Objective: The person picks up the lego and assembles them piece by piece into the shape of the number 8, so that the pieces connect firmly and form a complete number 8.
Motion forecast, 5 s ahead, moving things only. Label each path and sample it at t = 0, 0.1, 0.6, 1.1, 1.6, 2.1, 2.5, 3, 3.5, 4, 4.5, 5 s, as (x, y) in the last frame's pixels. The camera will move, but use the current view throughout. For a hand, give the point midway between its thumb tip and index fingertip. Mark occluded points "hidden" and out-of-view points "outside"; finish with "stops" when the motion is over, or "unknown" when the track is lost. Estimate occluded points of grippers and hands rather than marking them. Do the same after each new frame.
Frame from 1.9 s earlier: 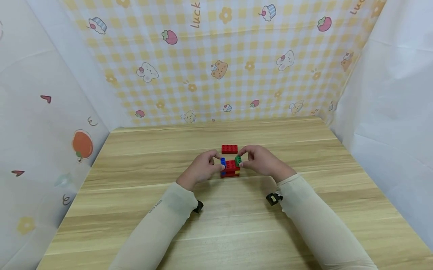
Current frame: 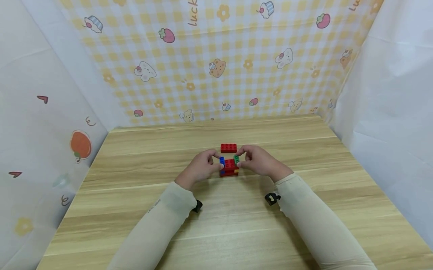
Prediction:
right hand: (234, 161) (235, 161) (234, 161) (235, 162) (235, 161) (235, 161) (234, 153) (235, 143) (235, 144) (234, 146) stops

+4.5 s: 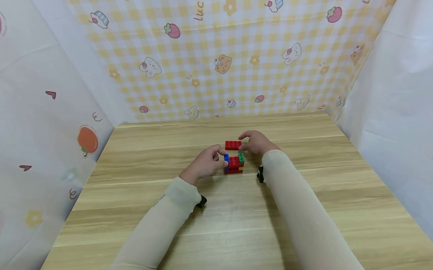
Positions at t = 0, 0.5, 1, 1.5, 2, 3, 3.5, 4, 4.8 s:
red 2x4 lego brick: (233, 145) (233, 145) (234, 146) (235, 143) (236, 142) (237, 143) (236, 145) (235, 150) (234, 153)
right hand: (237, 144) (237, 146) (237, 146) (239, 144) (239, 144) (242, 144) (241, 147) (240, 152) (240, 155)

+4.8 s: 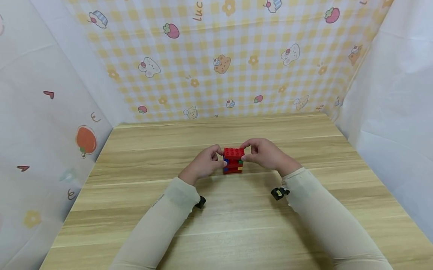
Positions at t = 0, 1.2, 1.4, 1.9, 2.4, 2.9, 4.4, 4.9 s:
left hand: (223, 160) (223, 159) (224, 158) (224, 156) stops

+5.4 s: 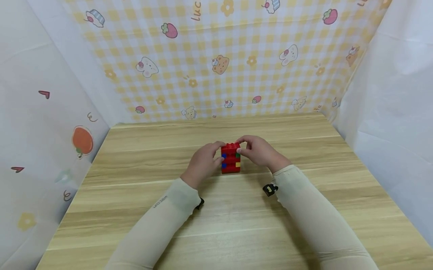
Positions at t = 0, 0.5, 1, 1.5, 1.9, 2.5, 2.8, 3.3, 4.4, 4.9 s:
left hand: (223, 153) (223, 150) (222, 148) (220, 150) (220, 151) (221, 161) (222, 163) (221, 167) (221, 161) (220, 160)
right hand: (234, 147) (234, 147) (234, 152) (232, 157) (233, 159) (232, 160) (232, 162) (233, 165) (233, 159) (232, 158)

